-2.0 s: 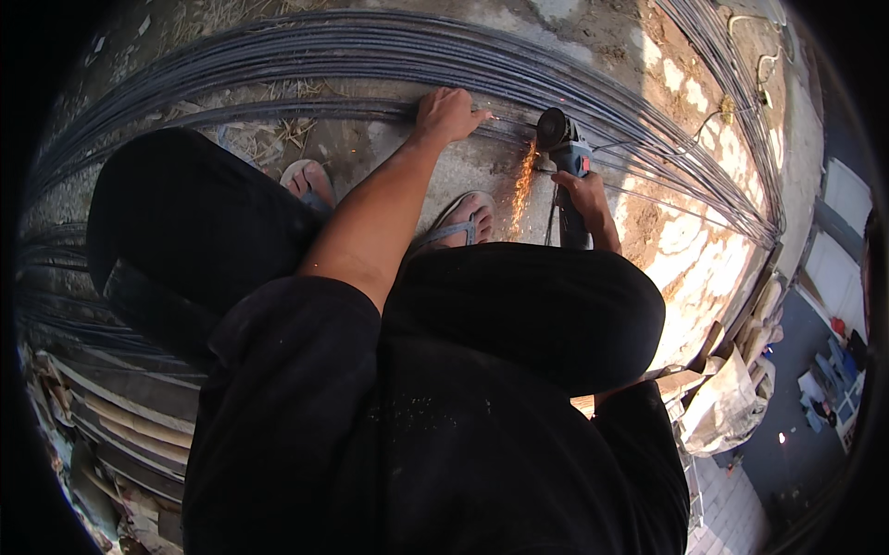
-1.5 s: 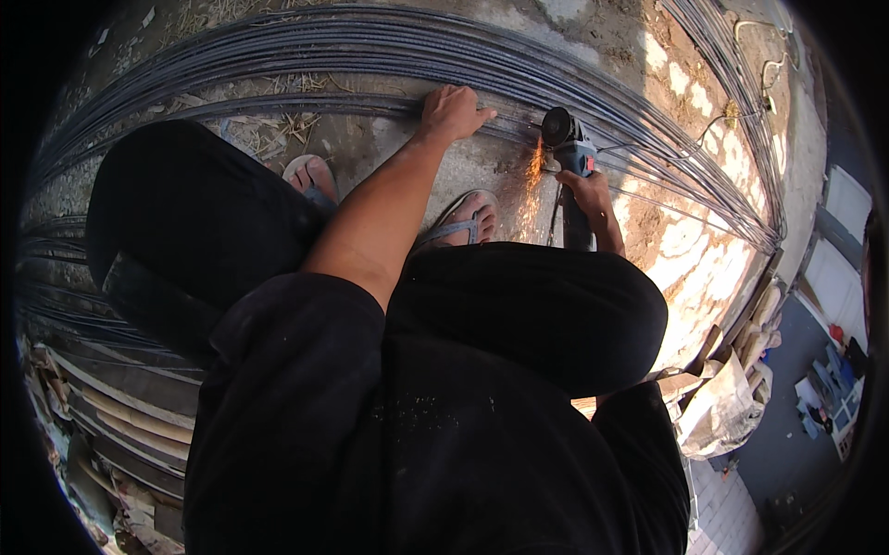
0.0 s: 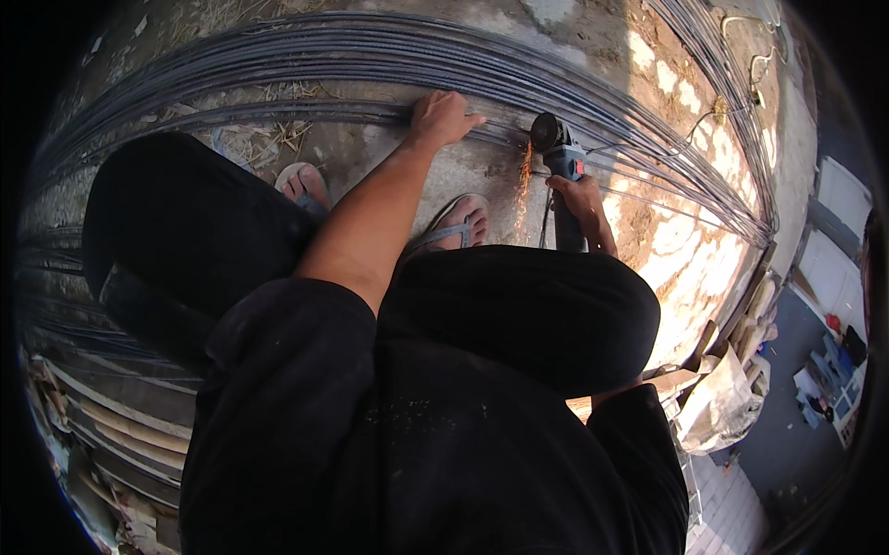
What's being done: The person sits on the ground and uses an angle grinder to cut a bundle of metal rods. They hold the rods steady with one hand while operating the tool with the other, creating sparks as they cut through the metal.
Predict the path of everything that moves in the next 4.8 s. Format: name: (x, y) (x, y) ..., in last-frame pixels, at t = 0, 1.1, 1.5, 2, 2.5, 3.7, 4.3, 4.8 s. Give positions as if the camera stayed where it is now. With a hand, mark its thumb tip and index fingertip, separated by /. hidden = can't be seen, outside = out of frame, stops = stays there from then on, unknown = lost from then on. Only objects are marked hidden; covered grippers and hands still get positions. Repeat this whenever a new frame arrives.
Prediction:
blue-grey angle grinder: (564, 164) (563, 165) (587, 191) (583, 177) (586, 191) (572, 192) (570, 187) (552, 168)
small bunch of steel rods: (433, 118) (432, 118) (436, 123) (422, 120) (396, 107) (396, 107) (406, 112) (410, 120)
left hand: (484, 119)/(457, 115) (482, 118)/(453, 120) (480, 94)/(462, 98) (454, 81)/(447, 92) (442, 94)/(446, 72) (452, 93)/(451, 73) (450, 106)/(444, 95) (460, 113)/(442, 108)
right hand: (551, 180)/(561, 191) (549, 183)/(560, 191) (571, 203)/(570, 210) (568, 193)/(566, 199) (570, 204)/(565, 210) (557, 202)/(555, 210) (557, 197)/(556, 203) (539, 184)/(546, 191)

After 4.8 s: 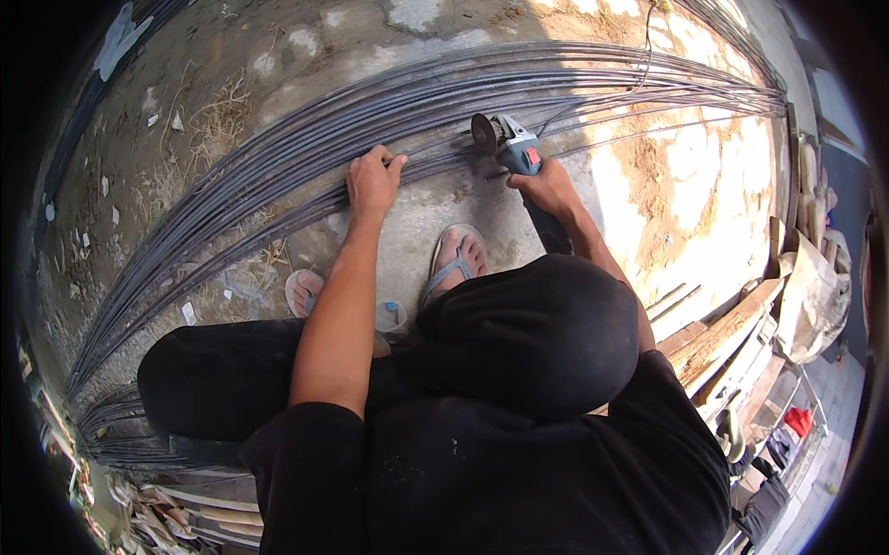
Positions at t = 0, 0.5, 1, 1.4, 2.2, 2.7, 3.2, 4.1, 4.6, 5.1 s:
blue-grey angle grinder: (520, 158) (522, 150) (523, 139) (522, 142) (527, 143) (527, 141) (520, 137) (522, 136) (537, 134) (530, 132)
small bunch of steel rods: (367, 187) (374, 182) (379, 180) (379, 177) (390, 171) (386, 173) (379, 176) (382, 172) (393, 164) (386, 169)
left hand: (406, 157)/(389, 161) (409, 155)/(394, 158) (413, 150)/(398, 155) (412, 150)/(399, 156) (429, 149)/(415, 148) (421, 150)/(408, 151) (415, 149)/(401, 154) (417, 148)/(405, 153) (427, 145)/(413, 145) (425, 145)/(411, 145)
right hand: (514, 182)/(529, 183) (516, 176)/(530, 173) (517, 163)/(530, 169) (516, 165)/(528, 172) (513, 154)/(522, 160) (512, 158)/(521, 163) (516, 162)/(529, 168) (522, 159)/(531, 164) (522, 149)/(533, 157) (528, 151)/(540, 158)

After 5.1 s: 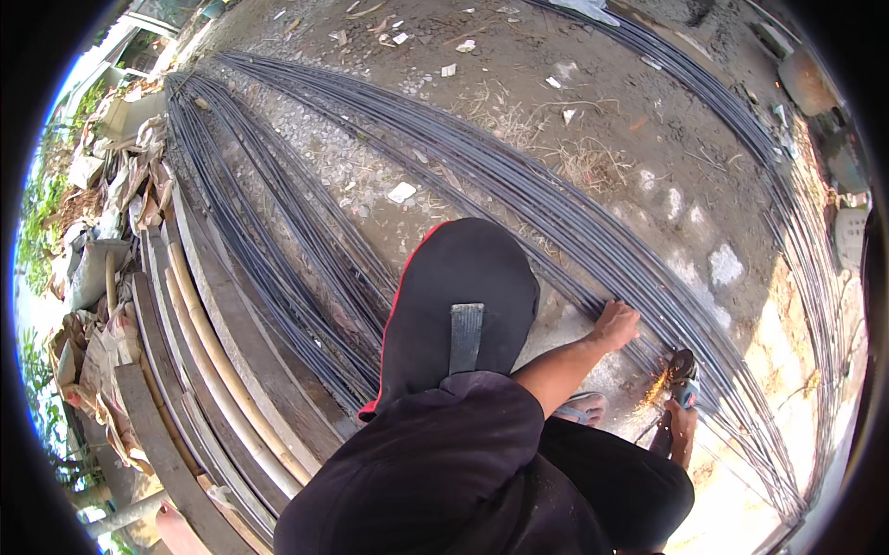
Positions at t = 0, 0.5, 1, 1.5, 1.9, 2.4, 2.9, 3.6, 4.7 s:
left hand: (640, 335)/(633, 325) (634, 332)/(625, 324) (636, 330)/(627, 321) (634, 330)/(625, 322) (635, 330)/(625, 321) (637, 331)/(622, 320) (639, 345)/(613, 333) stops
right hand: (671, 402)/(670, 411) (664, 407)/(665, 415) (665, 403)/(664, 413) (664, 401)/(662, 412) (663, 404)/(663, 416) (662, 408)/(661, 419) (659, 414)/(659, 422) (660, 407)/(660, 420) (666, 420)/(667, 426)

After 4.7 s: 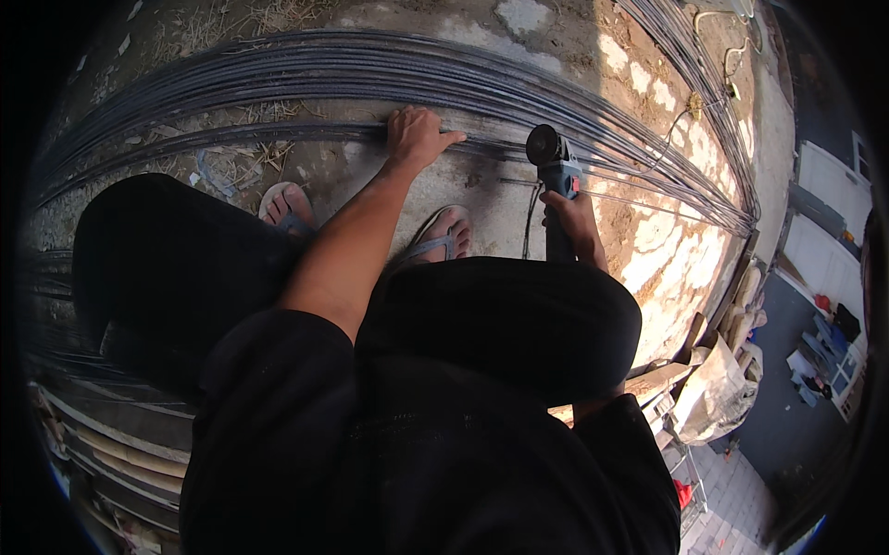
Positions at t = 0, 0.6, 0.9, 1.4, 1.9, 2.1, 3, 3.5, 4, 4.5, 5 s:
blue-grey angle grinder: (558, 178) (549, 176) (547, 177) (545, 173) (544, 179) (544, 176) (611, 185) (676, 117) (670, 123) (604, 187) (562, 183)
left hand: (465, 139)/(434, 132) (467, 138)/(435, 134) (466, 137)/(436, 131) (465, 138)/(435, 133) (466, 138)/(435, 131) (465, 138)/(435, 131) outside unknown
right hand: (546, 197)/(552, 202) (534, 194)/(542, 206) (534, 194)/(544, 204) (531, 192)/(542, 202) (531, 193)/(543, 208) (530, 194)/(541, 209) (599, 183)/(589, 189) (659, 99)/(654, 114) (654, 108)/(651, 122) (589, 186)/(583, 194) (545, 192)/(544, 201)

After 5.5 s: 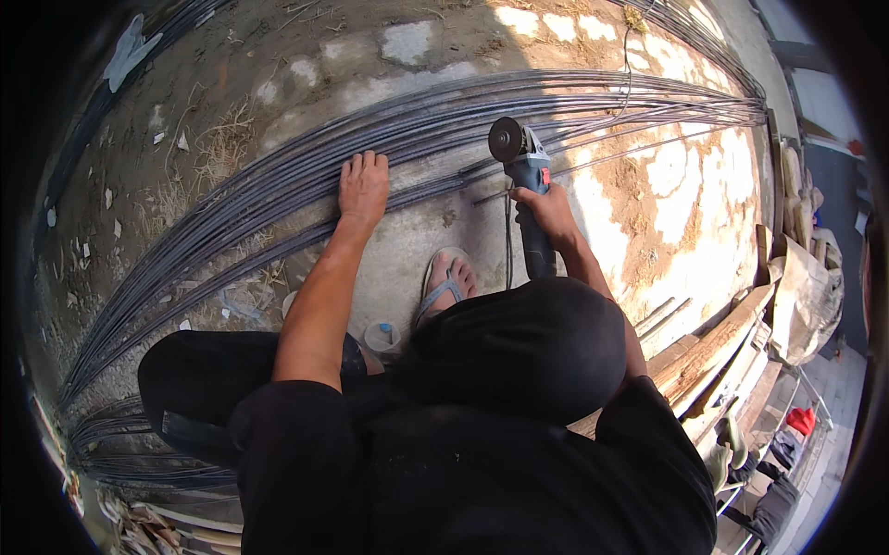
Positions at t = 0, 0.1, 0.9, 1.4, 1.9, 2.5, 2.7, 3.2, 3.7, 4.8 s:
blue-grey angle grinder: (528, 175) (527, 174) (532, 180) (534, 182) (513, 179) (511, 171) (538, 174) (517, 161) stops
small bunch of steel rods: (364, 212) (364, 212) (368, 206) (367, 205) (366, 201) (371, 199) (401, 190) (378, 197) (374, 199) (368, 197)
left hand: (379, 171)/(378, 159) (385, 168)/(380, 155) (384, 176)/(382, 163) (398, 190)/(385, 182) (416, 176)/(386, 192) (423, 179)/(397, 183) (459, 181)/(433, 171) (433, 177)/(411, 171) (433, 176)/(409, 172) (425, 174)/(399, 175)
right hand: (515, 195)/(521, 198) (515, 194)/(521, 199) (520, 198)/(524, 203) (525, 203)/(531, 205) (505, 203)/(516, 203) (506, 192)/(518, 196) (529, 191)/(539, 199) (511, 175)/(518, 178) (509, 181)/(515, 183) (504, 184)/(516, 192)

